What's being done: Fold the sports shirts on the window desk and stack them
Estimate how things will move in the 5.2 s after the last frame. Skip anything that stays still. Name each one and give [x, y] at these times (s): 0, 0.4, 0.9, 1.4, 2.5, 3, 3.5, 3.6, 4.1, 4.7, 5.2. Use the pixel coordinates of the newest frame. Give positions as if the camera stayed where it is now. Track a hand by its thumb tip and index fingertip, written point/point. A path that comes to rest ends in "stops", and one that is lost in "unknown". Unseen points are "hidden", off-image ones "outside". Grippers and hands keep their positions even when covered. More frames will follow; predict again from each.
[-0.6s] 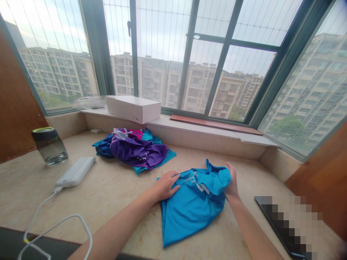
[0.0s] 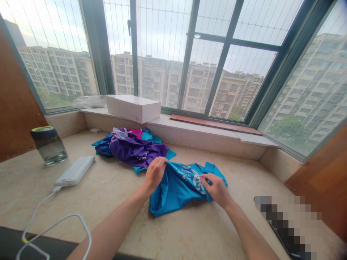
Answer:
turquoise sports T-shirt with white print: [185, 186] [182, 186] [176, 197] [178, 193] [140, 147] [140, 149] [130, 142] [129, 142] [128, 143] [128, 142] [138, 165]
left hand: [166, 163]/[169, 165] [168, 168]/[170, 169] [178, 177]/[180, 175] [174, 174]/[177, 176] [132, 134]/[129, 133] [152, 155]/[148, 145] [135, 148]/[131, 142] [148, 152]/[149, 147] [159, 165]/[163, 162] [146, 161]/[146, 156] [184, 190]/[188, 172]
right hand: [201, 178]/[198, 178] [195, 188]/[197, 175] [205, 175]/[205, 171] [202, 173]/[200, 171] [199, 175]/[194, 173] [206, 182]/[202, 182] [207, 181]/[203, 181] [206, 182]/[202, 182] [206, 183]/[201, 183] [205, 184]/[200, 184] [182, 197]/[184, 176]

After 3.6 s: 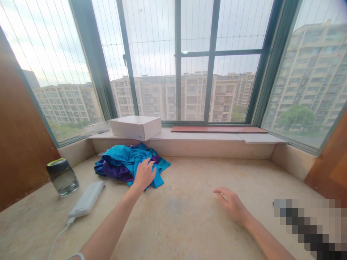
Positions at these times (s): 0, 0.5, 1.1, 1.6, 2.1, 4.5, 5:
turquoise sports T-shirt with white print: [136, 162] [134, 163] [134, 162] [145, 185] [175, 201] [174, 189] [196, 212]
left hand: [155, 168]/[155, 164] [167, 181]/[171, 177] [154, 178]/[153, 173] [194, 205]/[196, 185] [167, 205]/[173, 192] unknown
right hand: [217, 193]/[213, 194] [217, 193]/[213, 194] [217, 195]/[212, 195] [195, 213]/[194, 190] [228, 185]/[225, 190] [221, 135]/[217, 135] [223, 207]/[219, 198]

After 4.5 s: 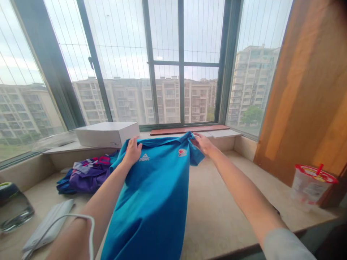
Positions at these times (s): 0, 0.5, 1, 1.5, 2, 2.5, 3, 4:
turquoise sports T-shirt with white print: [155, 189] [177, 207] [177, 208] [176, 207] [174, 190] [173, 190] [167, 188] [182, 218]
right hand: [192, 135]/[190, 135] [199, 195]/[195, 189] outside/[208, 254] [214, 244]/[209, 245] [199, 185]/[198, 190] [187, 205]/[197, 211] [190, 196]/[193, 198] [208, 195]/[205, 194]

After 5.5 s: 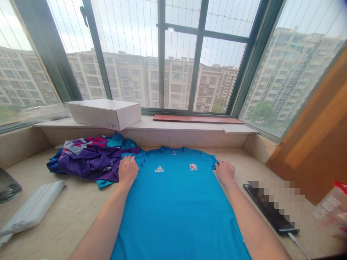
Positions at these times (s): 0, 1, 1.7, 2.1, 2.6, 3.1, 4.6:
turquoise sports T-shirt with white print: [178, 202] [172, 203] [171, 203] [173, 204] [171, 203] [172, 205] [169, 205]
left hand: [134, 161]/[134, 157] [128, 164]/[131, 153] [128, 164]/[131, 154] [128, 164]/[132, 154] [128, 164]/[131, 155] [128, 165]/[131, 155] [152, 157]/[153, 151]
right hand: [217, 163]/[218, 163] [196, 161]/[198, 154] [202, 163]/[201, 159] [193, 168]/[195, 161] [198, 155]/[198, 158] [201, 145]/[198, 149] unknown

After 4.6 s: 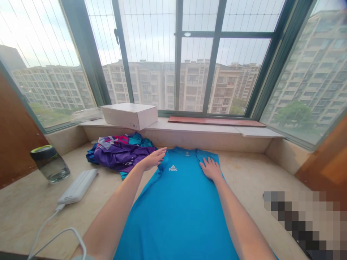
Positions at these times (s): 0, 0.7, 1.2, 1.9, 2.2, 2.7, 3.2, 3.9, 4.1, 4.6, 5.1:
turquoise sports T-shirt with white print: [181, 202] [183, 201] [186, 198] [185, 195] [186, 194] [185, 192] [187, 192] [187, 192] [188, 194] [195, 221] [195, 228]
left hand: [166, 155]/[167, 149] [169, 155]/[172, 154] [173, 162]/[172, 156] [170, 157]/[166, 152] [167, 154]/[163, 150] [162, 153]/[161, 150] [164, 153]/[161, 148] [167, 150]/[167, 151] [167, 148]/[167, 149] [160, 195]/[166, 186] [159, 184]/[163, 181]

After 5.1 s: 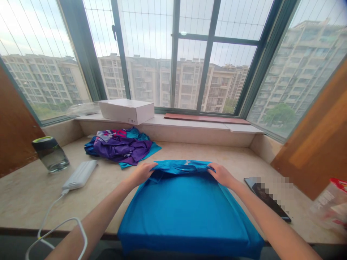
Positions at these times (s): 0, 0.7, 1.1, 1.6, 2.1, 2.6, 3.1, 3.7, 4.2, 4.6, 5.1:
turquoise sports T-shirt with white print: [187, 204] [187, 208] [186, 205] [187, 205] [181, 173] [180, 172] [180, 174] [180, 179] [179, 180] [180, 182] [177, 182]
left hand: [156, 171]/[160, 169] [160, 175]/[165, 170] [162, 175]/[164, 167] [158, 167]/[158, 167] [157, 138]/[158, 138] [149, 172]/[153, 173] [142, 183]/[144, 175] [143, 183]/[147, 181] [141, 178]/[147, 177] [151, 171]/[155, 167] [151, 170]/[151, 164]
right hand: [208, 170]/[205, 170] [204, 200]/[198, 191] [209, 226]/[202, 222] [209, 169]/[205, 164] [210, 143]/[209, 143] [213, 176]/[208, 176] [214, 191]/[215, 187] [213, 189]/[211, 190] [212, 186]/[209, 186] [214, 168]/[215, 170] [218, 162]/[216, 163]

